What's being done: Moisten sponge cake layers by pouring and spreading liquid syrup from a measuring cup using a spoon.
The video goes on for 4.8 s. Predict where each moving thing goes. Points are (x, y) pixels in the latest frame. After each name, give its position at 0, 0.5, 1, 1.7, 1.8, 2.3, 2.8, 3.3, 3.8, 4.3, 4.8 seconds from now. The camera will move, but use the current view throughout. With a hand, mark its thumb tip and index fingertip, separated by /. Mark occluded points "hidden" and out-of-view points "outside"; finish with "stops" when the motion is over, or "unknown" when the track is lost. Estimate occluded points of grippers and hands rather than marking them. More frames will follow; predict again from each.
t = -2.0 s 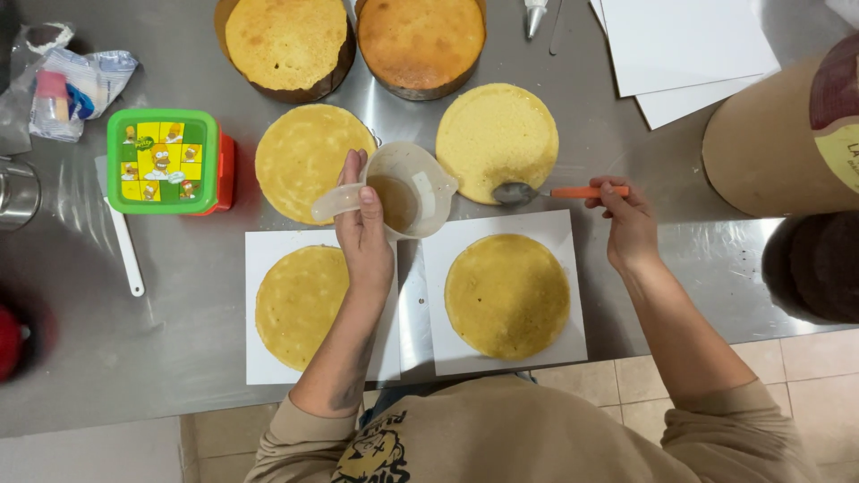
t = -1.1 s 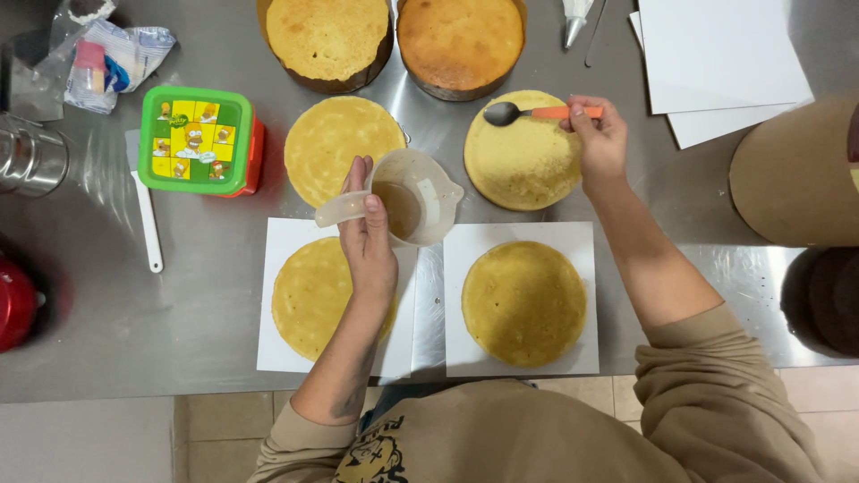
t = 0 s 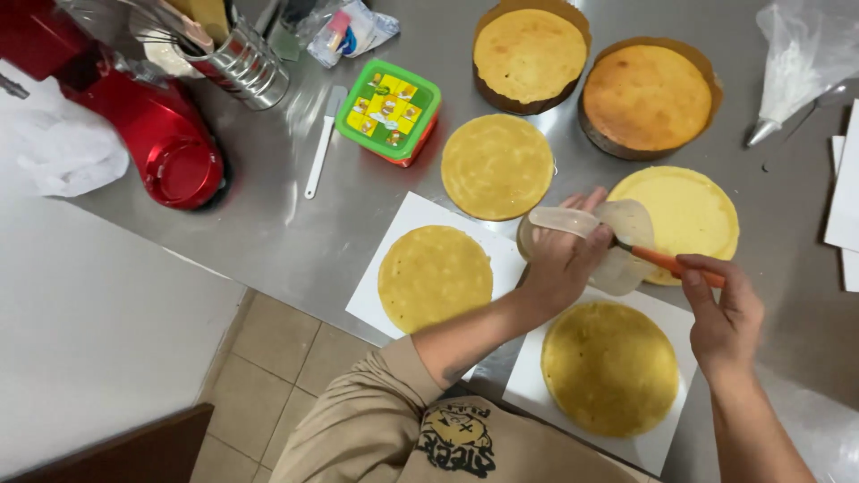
translucent plastic measuring cup: (604, 244) (601, 244) (581, 221) (589, 223) (589, 221) (583, 223) (609, 234) (614, 243) (605, 227) (591, 221) (578, 219)
metal spoon with orange handle: (648, 255) (632, 263) (714, 253) (784, 235) (775, 217) (684, 215) (734, 259) (639, 269) (731, 255) (775, 248) (706, 210)
left hand: (601, 229)/(600, 191) (598, 229)/(595, 189) (552, 206)/(548, 170) (559, 206)/(557, 170) (560, 204)/(556, 169) (551, 208)/(548, 173) (584, 222)/(579, 180) (601, 234)/(597, 191) (574, 211)/(569, 176) (559, 205)/(556, 171) (544, 202)/(542, 168)
right hand: (691, 270)/(686, 263) (685, 264)/(669, 258) (791, 271)/(773, 260) (840, 260)/(836, 251) (830, 236)/(824, 231) (720, 225)/(717, 215) (814, 283)/(793, 271) (693, 273)/(677, 264) (811, 277)/(793, 267) (831, 273)/(821, 265) (751, 224)/(746, 214)

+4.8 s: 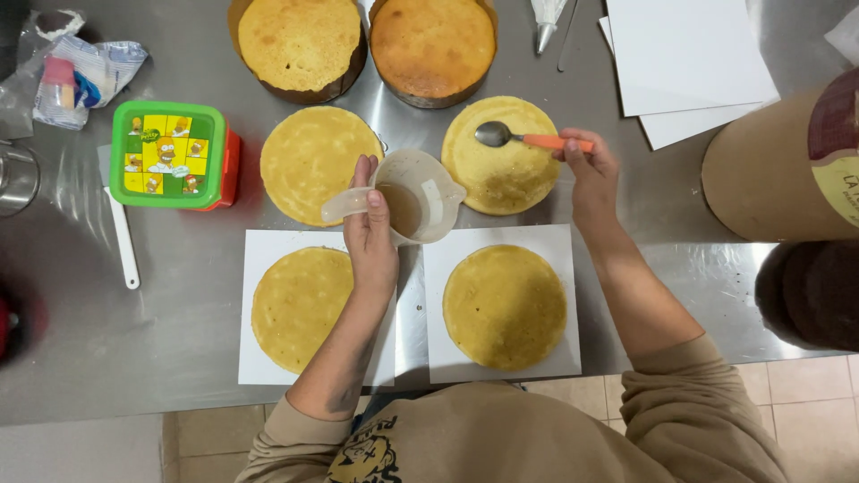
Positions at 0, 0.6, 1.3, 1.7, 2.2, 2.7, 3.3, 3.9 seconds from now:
translucent plastic measuring cup: (415, 197) (430, 198) (467, 198) (460, 187) (433, 184) (422, 185) (421, 187) (444, 190)
metal spoon with orange handle: (532, 140) (574, 145) (498, 205) (520, 189) (561, 162) (560, 132) (546, 141) (520, 179)
left hand: (373, 195)/(361, 159) (390, 195)/(379, 157) (455, 193)/(436, 149) (434, 184)/(417, 143) (399, 180)/(384, 143) (386, 184)/(372, 148) (385, 185)/(370, 147) (418, 186)/(400, 145)
right hand: (569, 140)/(563, 132) (603, 156)/(597, 148) (535, 197)/(524, 189) (582, 175)/(566, 172) (610, 162)/(600, 158) (599, 135)/(596, 130) (580, 144)/(574, 135) (573, 177)/(560, 170)

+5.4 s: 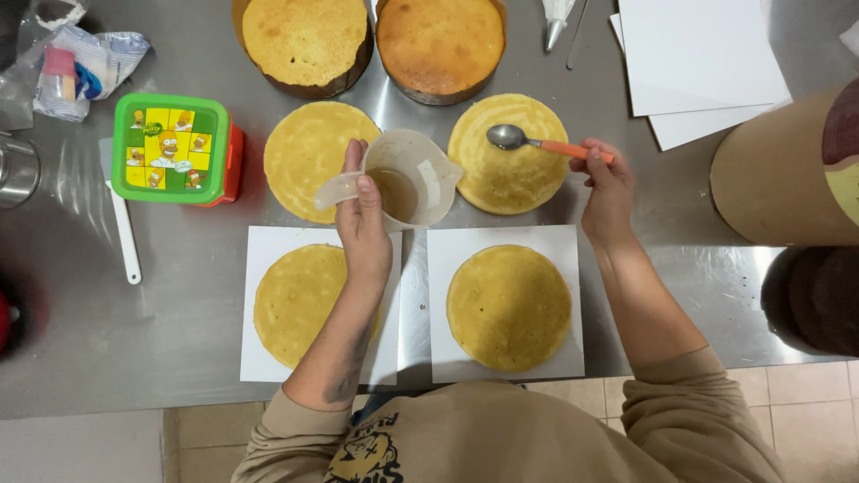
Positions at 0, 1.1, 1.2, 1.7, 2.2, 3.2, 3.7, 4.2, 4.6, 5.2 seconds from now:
translucent plastic measuring cup: (408, 180) (408, 184) (409, 184) (413, 186) (441, 192) (421, 184) stops
metal spoon with orange handle: (548, 145) (527, 176) (534, 178) (532, 142) (511, 188) (542, 156) (536, 150) (556, 117) (585, 122) (576, 125)
left hand: (363, 181)/(350, 145) (363, 185)/(351, 149) (365, 186)/(352, 150) (369, 188)/(356, 151) (419, 189)/(401, 144) (382, 186)/(368, 148) (375, 186)/(363, 148) (373, 188)/(362, 149) (377, 187)/(366, 149) (382, 189)/(369, 149)
right hand: (594, 148)/(587, 144) (558, 174)/(552, 164) (562, 176)/(557, 169) (558, 152)/(552, 143) (556, 187)/(546, 177) (598, 158)/(587, 152) (579, 153)/(572, 148) (594, 120)/(590, 114) (626, 125)/(619, 122) (608, 131)/(604, 123)

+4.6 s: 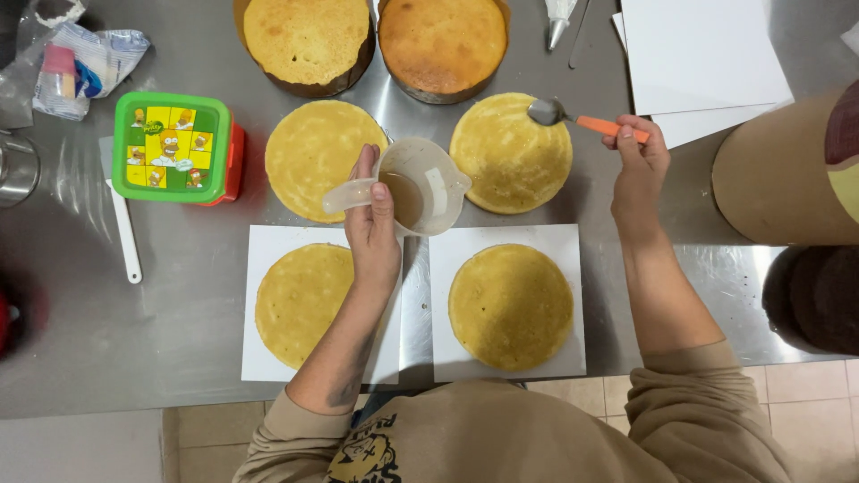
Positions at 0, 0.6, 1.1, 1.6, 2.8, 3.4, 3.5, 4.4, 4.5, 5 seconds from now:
translucent plastic measuring cup: (419, 186) (422, 188) (424, 190) (448, 199) (438, 192) (430, 191) (428, 192) (433, 198) stops
metal spoon with orange handle: (585, 122) (576, 125) (578, 144) (552, 196) (584, 160) (613, 143) (617, 152) (599, 211) (596, 212) (586, 191)
left hand: (378, 188)/(365, 149) (382, 189)/(369, 149) (385, 190)/(372, 150) (422, 200)/(405, 153) (399, 192)/(388, 153) (387, 193)/(375, 151) (385, 194)/(374, 152) (392, 199)/(381, 158) stops
right hand: (626, 125)/(619, 122) (609, 131)/(604, 123) (602, 157)/(597, 149) (618, 198)/(605, 191) (634, 167)/(626, 163) (660, 155)/(653, 148) (666, 161)/(659, 155) (643, 220)/(637, 213) (638, 222)/(631, 213) (624, 200)/(616, 193)

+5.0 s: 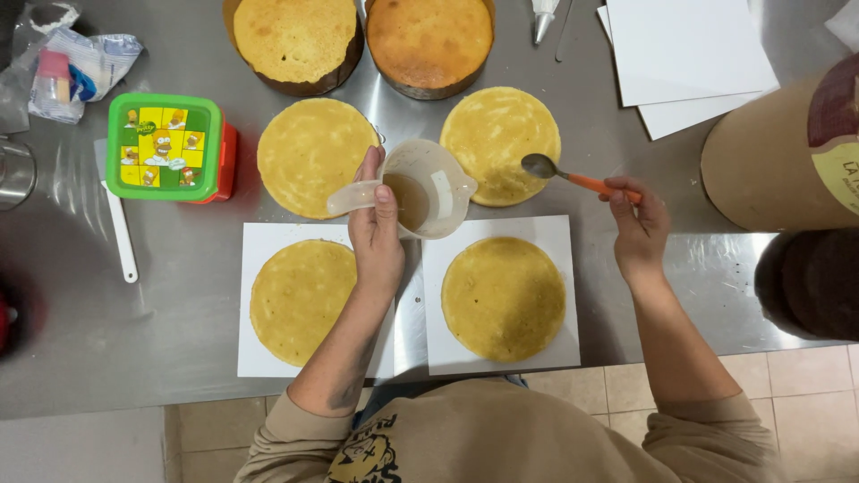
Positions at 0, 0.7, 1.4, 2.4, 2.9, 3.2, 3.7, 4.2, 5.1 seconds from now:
translucent plastic measuring cup: (424, 189) (451, 196) (430, 182) (406, 180) (400, 180) (401, 183) (414, 188) (448, 198) (418, 169)
metal spoon with orange handle: (578, 180) (512, 199) (545, 165) (557, 143) (534, 156) (518, 156) (550, 148) (484, 207) (547, 130)
left hand: (381, 191)/(371, 150) (429, 200)/(413, 151) (391, 181)/(378, 141) (362, 183)/(349, 144) (357, 185)/(345, 147) (355, 186)/(343, 147) (376, 187)/(362, 148) (431, 197)/(413, 151) (369, 173)/(358, 135)
right hand: (616, 188)/(608, 181) (566, 203)/(555, 193) (612, 162)/(596, 157) (601, 147)/(594, 142) (576, 151)/(568, 148) (557, 154)/(548, 147) (612, 149)/(599, 145) (520, 197)/(508, 191) (602, 134)/(593, 130)

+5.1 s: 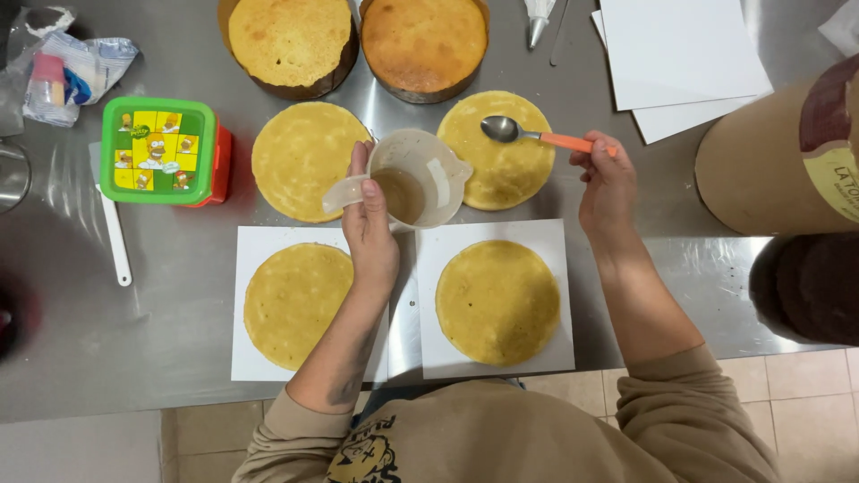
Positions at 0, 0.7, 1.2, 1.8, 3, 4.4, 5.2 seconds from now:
translucent plastic measuring cup: (416, 180) (395, 186) (395, 185) (403, 185) (431, 208) (438, 210) (418, 201)
metal spoon with orange handle: (546, 138) (542, 121) (528, 109) (582, 110) (587, 224) (528, 203) (566, 191)
left hand: (366, 186)/(355, 147) (345, 193)/(333, 156) (344, 193)/(334, 154) (352, 192)/(342, 152) (381, 212)/(372, 169) (400, 213)/(390, 172) (371, 205)/(359, 166)
right hand: (601, 141)/(592, 138) (584, 123)/(579, 119) (567, 111)/(565, 106) (622, 112)/(619, 107) (616, 236)/(612, 229) (597, 200)/(586, 194) (613, 197)/(607, 192)

